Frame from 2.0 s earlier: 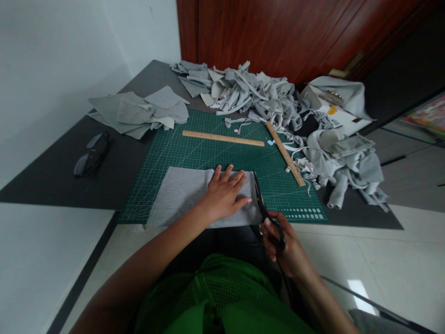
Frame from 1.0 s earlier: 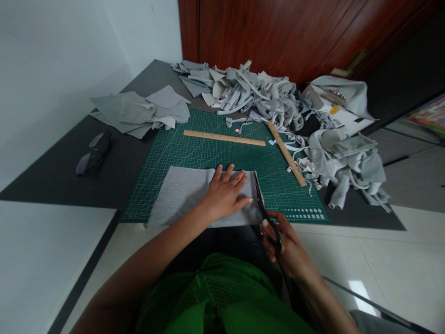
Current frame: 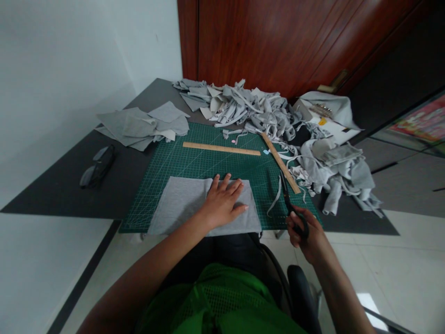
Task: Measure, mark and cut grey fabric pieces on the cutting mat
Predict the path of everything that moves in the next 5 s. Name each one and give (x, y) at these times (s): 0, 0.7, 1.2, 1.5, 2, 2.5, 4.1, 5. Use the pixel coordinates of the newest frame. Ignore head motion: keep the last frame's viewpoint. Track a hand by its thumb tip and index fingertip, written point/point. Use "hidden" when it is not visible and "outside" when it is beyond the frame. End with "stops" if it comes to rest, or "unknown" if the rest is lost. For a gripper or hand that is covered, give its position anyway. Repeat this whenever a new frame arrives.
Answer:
black scissors: (290, 207) (275, 213) (274, 217) (284, 210) (292, 218) (252, 275) (231, 268) (232, 270)
grey fabric panel: (203, 204) (230, 204) (234, 186) stops
thin grey fabric strip: (277, 194) (279, 185) stops
left hand: (246, 207)/(244, 186) (245, 205)/(235, 194) (225, 193)/(228, 178) (226, 188)/(226, 173) (207, 226)/(212, 217) (205, 227)/(211, 220) (209, 230)/(213, 223) (209, 231)/(213, 223)
right hand: (289, 211)/(292, 210) (278, 214)/(277, 217) (282, 228)/(278, 222) (284, 214)/(283, 212) (297, 227)/(295, 220) (270, 311)/(252, 278) (236, 287)/(228, 260) (233, 293)/(227, 266)

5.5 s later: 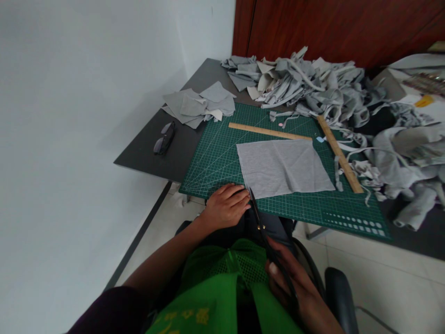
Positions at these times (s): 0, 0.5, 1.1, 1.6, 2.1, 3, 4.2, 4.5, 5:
black scissors: (267, 244) (266, 244) (266, 233) (263, 226) (263, 227) (278, 242) (295, 255) (300, 259) (293, 253)
grey fabric panel: (283, 168) (283, 168) (283, 168) (283, 168) (283, 168) (284, 167) (307, 184) stops
thin grey fabric strip: hidden hidden hidden hidden hidden (248, 189) (265, 210) stops
left hand: (248, 205)/(253, 200) (250, 207)/(252, 199) (249, 206)/(252, 200) (248, 205)/(253, 200) (247, 205)/(253, 200) (249, 199)/(248, 182) (264, 209)/(264, 210) (261, 207)/(265, 212) (263, 209)/(266, 214)
right hand: (269, 260)/(260, 240) (268, 262)/(260, 242) (269, 245)/(263, 233) (265, 236)/(259, 226) (263, 237)/(257, 225) (291, 260)/(278, 243) unknown

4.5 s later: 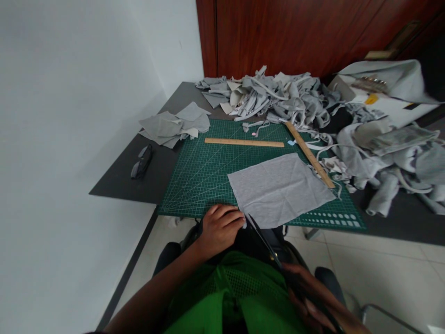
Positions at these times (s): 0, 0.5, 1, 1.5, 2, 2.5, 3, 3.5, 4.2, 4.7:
black scissors: (282, 267) (275, 262) (270, 253) stops
left hand: (241, 219)/(245, 223) (241, 221)/(245, 226) (243, 222)/(244, 226) (244, 223)/(246, 227) (244, 224)/(247, 228) (244, 224)/(247, 228) (244, 224)/(246, 229) (248, 233)/(245, 220) (243, 223)/(242, 209) (244, 224)/(242, 209)
right hand: (305, 298)/(282, 269) (287, 282)/(270, 260) (281, 271)/(264, 251) (279, 269)/(263, 250) (276, 268)/(263, 250) (275, 269)/(264, 251) (274, 270)/(263, 250) (274, 269)/(263, 250) (275, 270)/(265, 252) (280, 269)/(266, 253)

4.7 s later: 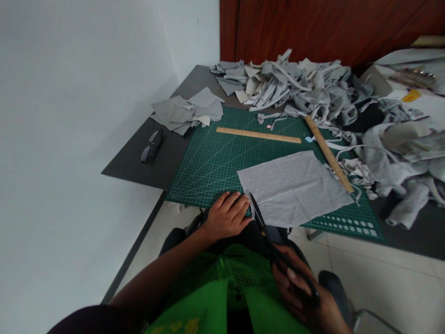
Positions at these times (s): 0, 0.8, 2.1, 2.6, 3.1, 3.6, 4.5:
black scissors: (273, 250) (272, 250) (271, 242) (268, 234) (266, 229) stops
left hand: (251, 218)/(250, 203) (250, 218)/(251, 203) (250, 219)/(251, 205) (250, 219)/(252, 205) (251, 219)/(250, 206) (249, 214)/(242, 190) (246, 215)/(247, 194)
right hand: (285, 267)/(271, 249) (283, 266)/(270, 249) (280, 257)/(269, 244) (276, 245)/(265, 235) (273, 241)/(264, 234) stops

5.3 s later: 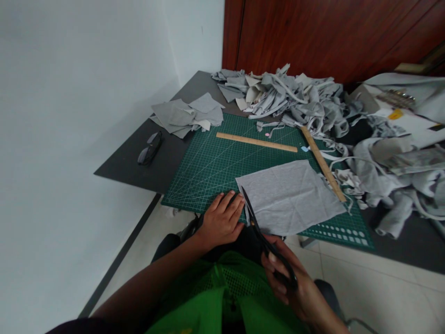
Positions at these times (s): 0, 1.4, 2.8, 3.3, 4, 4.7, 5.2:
black scissors: (263, 238) (261, 228) (258, 225) (256, 220) (256, 220) (257, 221) (279, 215)
grey fabric panel: (289, 197) (289, 197) (289, 196) (289, 196) (290, 197) (295, 189) (295, 189)
right hand: (267, 251)/(260, 241) (265, 237)/(260, 231) (262, 236)/(257, 226) (262, 228)/(259, 224) (259, 227)/(257, 224) (261, 229)/(257, 223) (278, 223)/(277, 218)

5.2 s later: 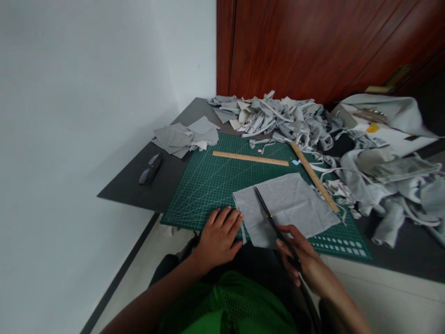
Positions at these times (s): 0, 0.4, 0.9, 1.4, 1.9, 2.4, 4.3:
black scissors: (276, 229) (265, 208) (265, 205) (274, 198) (270, 191) (277, 197) (286, 185)
grey fabric panel: (284, 209) (284, 209) (284, 209) (284, 209) (284, 209) (280, 205) (264, 194)
thin grey fabric strip: (242, 225) (226, 196) (228, 178) (240, 173) (256, 195) (273, 193) (321, 193)
left hand: (244, 241)/(244, 217) (233, 211)/(227, 191) (233, 169)/(232, 178) (236, 175)/(242, 170) (254, 205)/(263, 196) (262, 208)/(261, 201) (243, 207)/(247, 195)
right hand: (274, 237)/(275, 232) (270, 213)/(269, 211) (273, 212)/(267, 208) (282, 216)/(273, 199) (262, 206)/(261, 194) (284, 187)/(283, 190) (293, 180)/(285, 186)

